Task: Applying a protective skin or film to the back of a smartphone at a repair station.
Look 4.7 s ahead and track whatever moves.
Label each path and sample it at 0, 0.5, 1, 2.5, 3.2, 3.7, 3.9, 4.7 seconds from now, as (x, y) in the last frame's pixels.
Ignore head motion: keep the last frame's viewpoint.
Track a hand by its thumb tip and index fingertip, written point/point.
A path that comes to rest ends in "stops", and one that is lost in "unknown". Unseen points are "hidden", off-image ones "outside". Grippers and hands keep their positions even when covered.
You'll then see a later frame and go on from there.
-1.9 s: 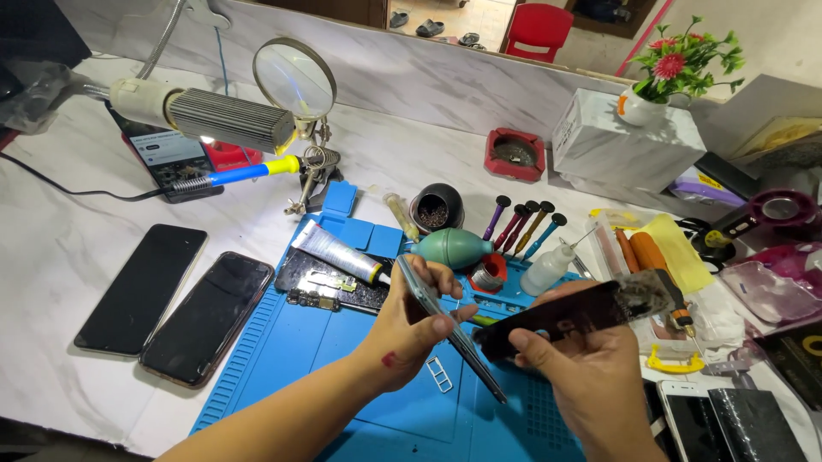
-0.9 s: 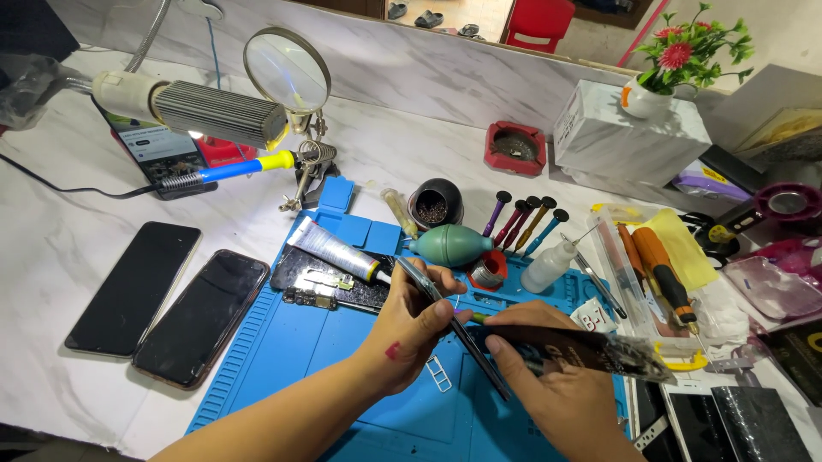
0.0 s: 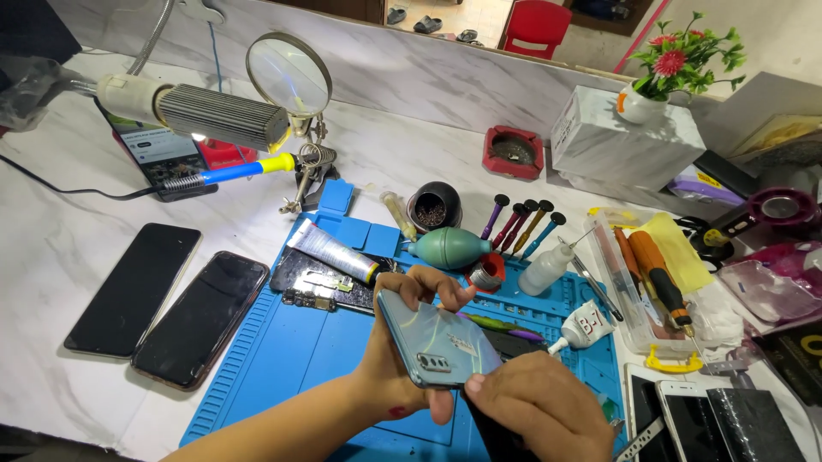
light blue Vivo smartphone: (439, 341) (444, 358) (443, 365) (460, 385) (464, 388) (463, 390) (464, 390) (447, 368)
black printed plastic film: (496, 435) (478, 443) (477, 447) (432, 277) (443, 282) (443, 285) (445, 285) (350, 282)
clear needle-tip squeeze bottle: (546, 269) (546, 269) (546, 269) (561, 262) (585, 260) (589, 263) (593, 256) (544, 277)
left hand: (433, 415)/(419, 308) (447, 420)/(415, 325) (450, 394)/(415, 329) (475, 310)/(509, 390) (473, 309)/(521, 406) (475, 310)/(529, 388) (471, 308)/(527, 394) (401, 287)/(463, 291)
right hand: (476, 406)/(467, 388) (473, 420)/(467, 408) (470, 432)/(467, 408) (530, 285)/(509, 276) (534, 284)/(507, 286) (532, 288)/(505, 290) (537, 282)/(510, 287) (553, 266)/(573, 241)

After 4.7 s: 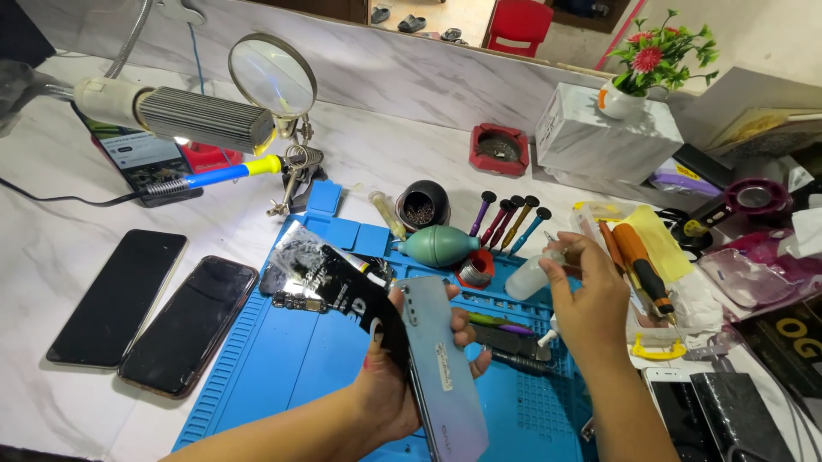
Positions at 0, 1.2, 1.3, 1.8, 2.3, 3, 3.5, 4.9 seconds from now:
light blue Vivo smartphone: (441, 370) (379, 326) (403, 338) (494, 340) (418, 290) (423, 296) (423, 297) (415, 293)
black printed plastic film: (340, 287) (405, 414) (457, 419) (577, 408) (545, 335) (575, 379) (577, 384) (563, 381)
left hand: (392, 291)/(454, 292) (365, 393)/(336, 285) (428, 418)/(361, 308) (464, 317)/(491, 312) (437, 300)/(414, 263) (448, 312)/(422, 265) (451, 317)/(419, 266) (444, 310)/(415, 264)
right hand: (541, 264)/(560, 238) (472, 323)/(428, 331) (478, 314)/(451, 310) (523, 282)/(511, 293) (472, 383)/(462, 320) (494, 333)/(496, 340) (489, 342)/(491, 332) (486, 335)/(489, 334)

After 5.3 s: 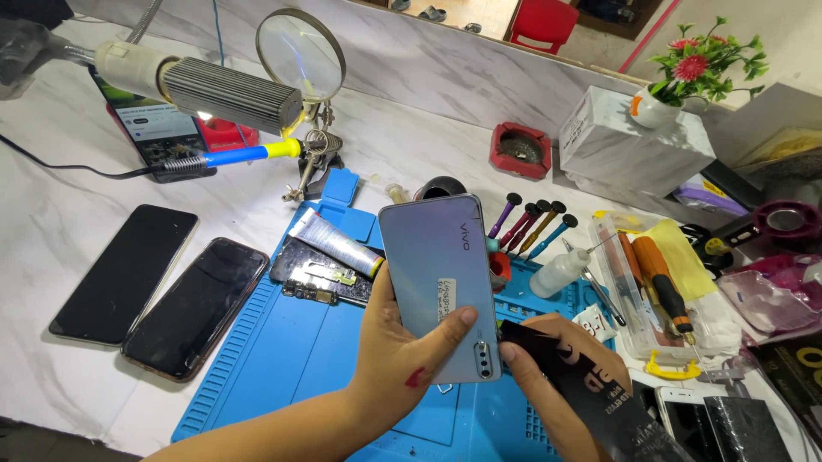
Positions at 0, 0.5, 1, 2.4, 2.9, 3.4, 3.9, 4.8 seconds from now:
light blue Vivo smartphone: (439, 289) (439, 288) (438, 287) (424, 279) stops
left hand: (470, 310)/(439, 259) (468, 309)/(438, 259) (465, 302)/(436, 258) (456, 302)/(421, 253) stops

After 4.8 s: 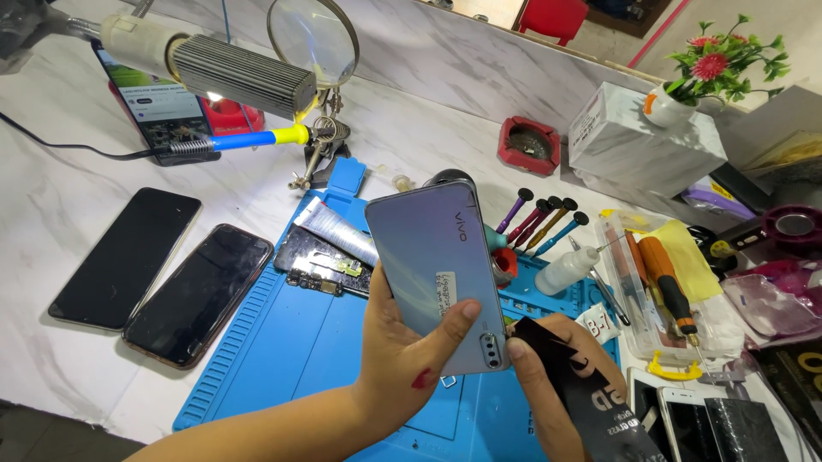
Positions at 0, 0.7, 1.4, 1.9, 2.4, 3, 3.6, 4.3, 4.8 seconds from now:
black printed plastic film: (588, 394) (595, 391) (588, 394) (591, 394) (586, 387) (579, 391) (604, 386) (593, 384) (580, 384)
left hand: (470, 306)/(432, 247) (469, 301)/(434, 244) (467, 296)/(435, 246) (462, 292)/(432, 245) (459, 291)/(425, 241) (465, 298)/(425, 244) (465, 289)/(432, 240) stops

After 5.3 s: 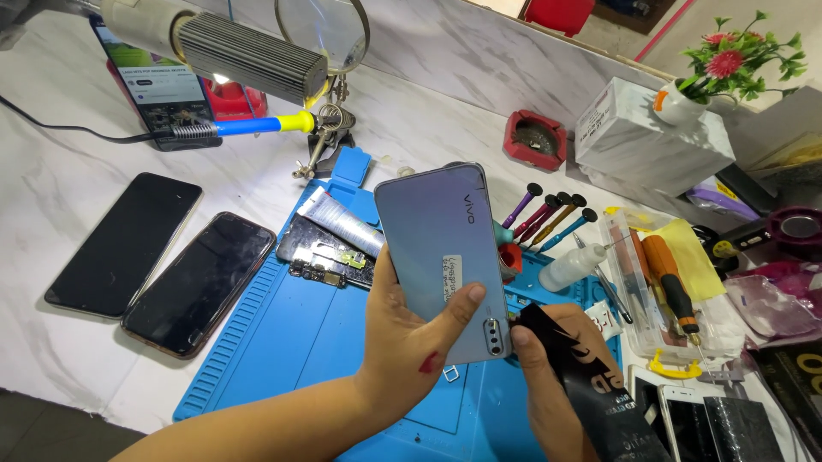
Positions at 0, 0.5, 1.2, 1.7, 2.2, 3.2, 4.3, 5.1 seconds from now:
black printed plastic film: (591, 384) (590, 380) (581, 383) (573, 386) (607, 380) (580, 383) stops
right hand: (519, 323)/(518, 328) (515, 322)/(513, 318) (515, 319)/(514, 320) (508, 322)/(511, 324) (544, 322)/(529, 314) (521, 328)/(520, 326) (518, 323)/(518, 318) (514, 322)/(516, 320)

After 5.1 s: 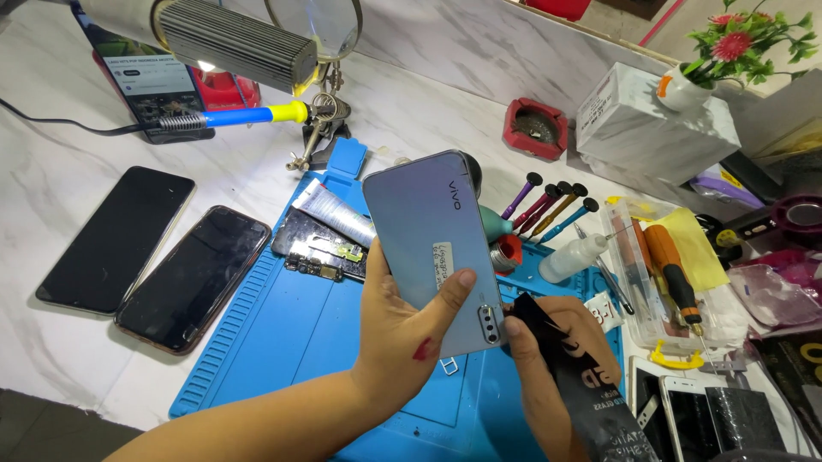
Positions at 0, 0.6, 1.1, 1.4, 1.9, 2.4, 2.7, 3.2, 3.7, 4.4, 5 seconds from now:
light blue Vivo smartphone: (433, 253) (433, 248) (455, 261) (456, 262) (460, 266) (461, 267) (461, 268) (467, 264) (469, 254) (485, 265) (484, 266)
black printed plastic film: (584, 377) (589, 350) (561, 333) (561, 333) (561, 333) (561, 333) (561, 333) (561, 333) (549, 343) (554, 359) (547, 361)
clear needle-tip squeeze bottle: (573, 258) (573, 258) (576, 259) (604, 257) (625, 255) (647, 257) (605, 260) (587, 258) stops
left hand: (466, 273)/(431, 225) (462, 261)/(426, 216) (466, 278)/(448, 233) (461, 281)/(450, 236) (464, 284)/(451, 235) (464, 286)/(453, 238) (467, 290)/(457, 242) (464, 293)/(467, 248) (483, 278)/(469, 235) (497, 290)/(481, 235) (495, 289)/(482, 233)
right hand: (512, 315)/(515, 312) (501, 317)/(515, 288) (569, 263)/(594, 242) (590, 267)/(601, 250) (604, 270)/(585, 268) (618, 258)/(583, 276) (582, 270)/(613, 249) (575, 266)/(636, 234) (517, 328)/(507, 318) (512, 333)/(504, 348) (508, 338)/(503, 352)

